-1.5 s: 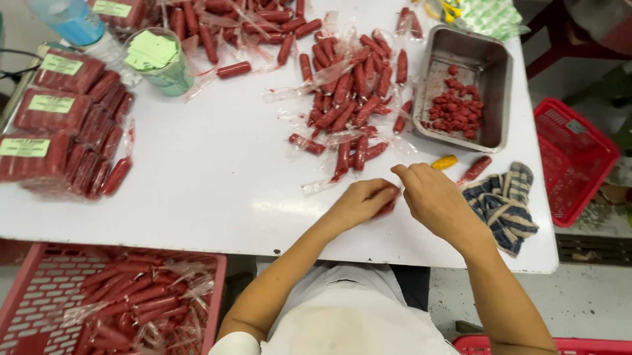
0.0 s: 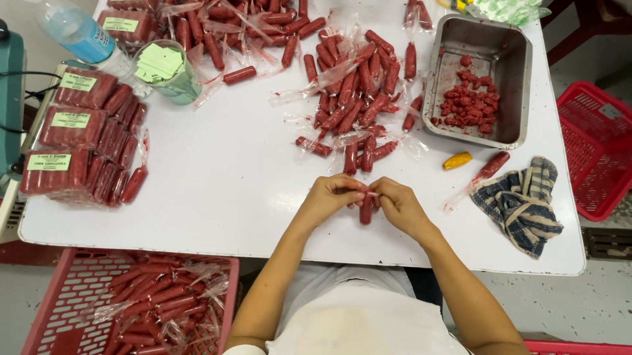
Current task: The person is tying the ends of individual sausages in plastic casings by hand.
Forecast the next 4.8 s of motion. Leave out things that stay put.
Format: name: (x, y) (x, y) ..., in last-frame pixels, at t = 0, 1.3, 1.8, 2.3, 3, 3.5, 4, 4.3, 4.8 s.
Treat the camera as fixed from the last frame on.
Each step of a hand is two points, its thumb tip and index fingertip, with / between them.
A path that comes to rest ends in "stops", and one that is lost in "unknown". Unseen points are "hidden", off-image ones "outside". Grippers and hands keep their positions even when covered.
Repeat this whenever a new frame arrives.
red sausage in plastic casing: (365, 208) (370, 210) (345, 209) (115, 293) stops
red sausage in plastic casing: (351, 158) (351, 158) (351, 158) (346, 164) (351, 171) (360, 177) (363, 216) (375, 206) (363, 209)
left hand: (364, 197)/(364, 187) (375, 208)/(374, 206) (342, 206)/(346, 205) (308, 195)/(309, 176) (368, 200)/(368, 202) (353, 190)/(350, 186) (363, 205)/(363, 198) (379, 202)/(377, 200) (365, 203)/(364, 204)
right hand: (381, 194)/(373, 203) (381, 190)/(379, 195) (380, 154)/(383, 156) (382, 141)/(387, 139) (381, 169)/(376, 170) (357, 199)/(358, 200) (377, 203)/(367, 205) (384, 204)/(381, 208) (374, 208)/(369, 201)

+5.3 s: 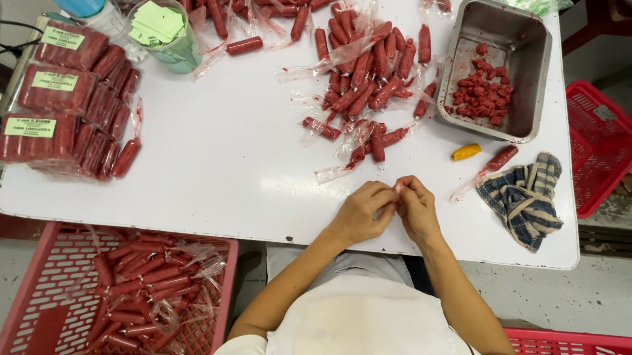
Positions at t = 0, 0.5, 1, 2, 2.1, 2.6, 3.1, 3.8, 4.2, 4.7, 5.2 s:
red sausage in plastic casing: hidden hidden hidden (359, 155) (358, 157) (387, 157) (384, 192) (390, 205) (379, 204) (428, 203) (390, 185)
left hand: (395, 201)/(395, 199) (388, 193)/(387, 194) (273, 192)/(269, 178) (363, 170)/(364, 173) (350, 170)/(353, 166) (380, 170)/(380, 165) (389, 175)/(388, 170) (396, 185)/(395, 185) (391, 180)/(390, 180) (430, 191)/(436, 190) (404, 188)/(399, 190)
right hand: (398, 185)/(394, 188) (411, 151)/(415, 157) (415, 103)/(409, 97) (376, 130)/(379, 136) (379, 142)/(382, 147) (392, 168)/(393, 178) (400, 179)/(388, 183) (401, 187)/(401, 181) (399, 180)/(393, 171) (428, 188)/(423, 186) (406, 178)/(402, 179)

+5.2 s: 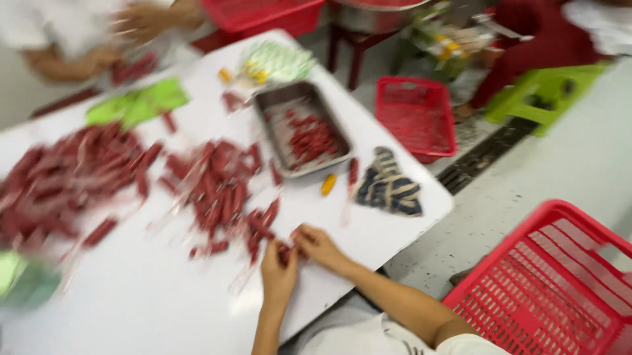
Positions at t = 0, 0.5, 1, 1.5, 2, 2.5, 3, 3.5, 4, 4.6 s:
red sausage in plastic casing: (260, 227) (243, 229) (266, 236) (306, 253) (276, 281) (299, 299) (289, 287) (295, 265) (288, 289) (290, 277)
left hand: (293, 249)/(290, 254) (206, 350)/(208, 351) (271, 243)/(264, 234) (303, 246)/(310, 255) (270, 261)/(282, 261) (298, 301)/(299, 299) (281, 279)/(278, 269) (286, 262)/(284, 267) (269, 270)/(270, 274) (271, 270)/(272, 268)
right hand: (295, 237)/(293, 239) (244, 248)/(236, 246) (267, 223)/(254, 221) (303, 217)/(295, 219) (274, 206)/(267, 198) (306, 278)/(303, 282) (288, 271)/(289, 274) (292, 262)/(287, 256) (278, 262)/(271, 263) (284, 264)/(279, 263)

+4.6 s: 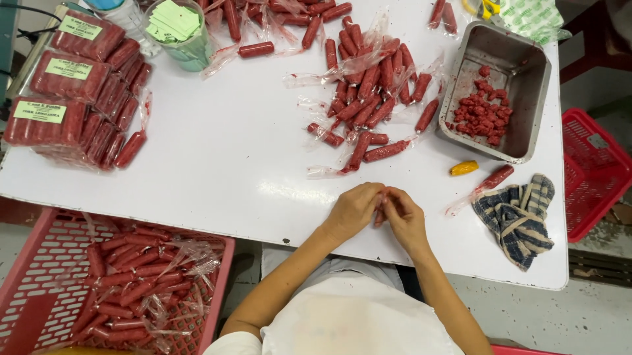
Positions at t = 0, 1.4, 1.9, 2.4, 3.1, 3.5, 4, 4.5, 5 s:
red sausage in plastic casing: (358, 152) (417, 204) (382, 218) (344, 177) (380, 182) (374, 216) (382, 215) (393, 211) (396, 203)
left hand: (382, 193)/(384, 193) (425, 197)/(426, 209) (394, 196)/(407, 203) (363, 200)/(367, 202) (381, 191)/(381, 185) (387, 200)/(384, 196) (391, 202)/(390, 201) (389, 198)/(391, 203) (400, 203)/(399, 196)
right hand: (384, 197)/(381, 192) (448, 175)/(443, 171) (452, 159)/(457, 148) (387, 200)/(381, 200) (393, 199)/(389, 198) (395, 202)/(387, 200) (395, 209)/(393, 202) (396, 196)/(392, 195) (405, 190)/(402, 195)

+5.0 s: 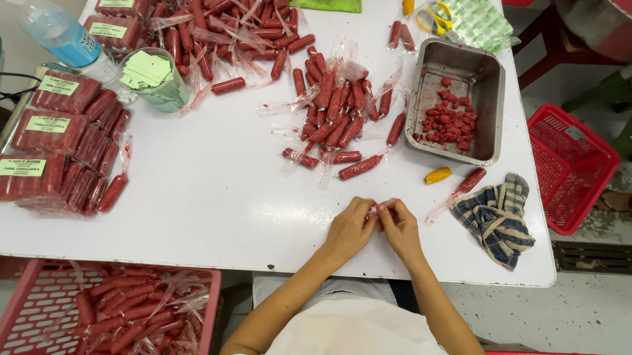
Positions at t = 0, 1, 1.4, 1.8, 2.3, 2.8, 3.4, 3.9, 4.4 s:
red sausage in plastic casing: hidden hidden (363, 190) (331, 209) (351, 193) (345, 198) (369, 235) (346, 233) (347, 222)
left hand: (374, 216)/(372, 210) (311, 205)/(317, 185) (368, 165)/(375, 164) (345, 179)/(345, 191) (362, 204)/(360, 206) (337, 209)/(335, 204) (370, 223)/(371, 220) (348, 218)/(347, 215) (342, 214)/(345, 220)
right hand: (379, 203)/(377, 209) (371, 125)/(370, 112) (407, 146)/(390, 133) (344, 166)/(341, 164) (364, 182)/(370, 185) (346, 218)/(354, 222) (394, 224)/(385, 224) (354, 221)/(354, 218) (351, 215)/(347, 212)

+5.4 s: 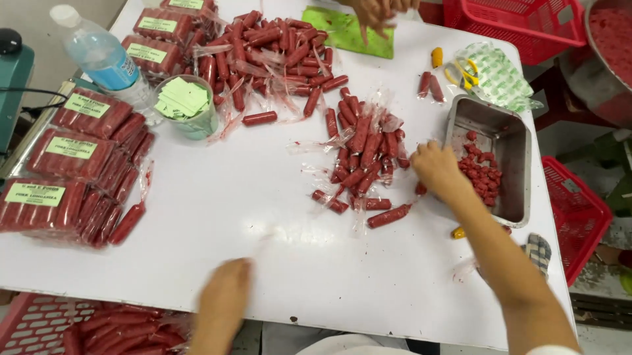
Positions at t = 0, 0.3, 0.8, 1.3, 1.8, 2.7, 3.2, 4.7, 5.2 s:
red sausage in plastic casing: hidden hidden (392, 222) (388, 274) (394, 314) (370, 282) (373, 293) hidden hidden
red sausage in plastic casing: (388, 217) (388, 217) (388, 217) (388, 217) (388, 217) (388, 217) (388, 217) (386, 223) (419, 297)
left hand: (244, 275)/(246, 272) (168, 310)/(154, 315) (387, 225)/(381, 203) (399, 261)/(399, 263) (410, 285)/(410, 296) (374, 266)/(371, 259) (378, 272)/(376, 273) (212, 309)/(200, 311) (445, 266)/(444, 281)
right hand: (426, 172)/(419, 164) (412, 129)/(402, 114) (409, 190)/(407, 188) (409, 245)/(399, 242) (396, 235)/(398, 240) (388, 270)/(374, 269) (384, 277)/(380, 268) (416, 219)/(416, 214) (458, 249)/(456, 252)

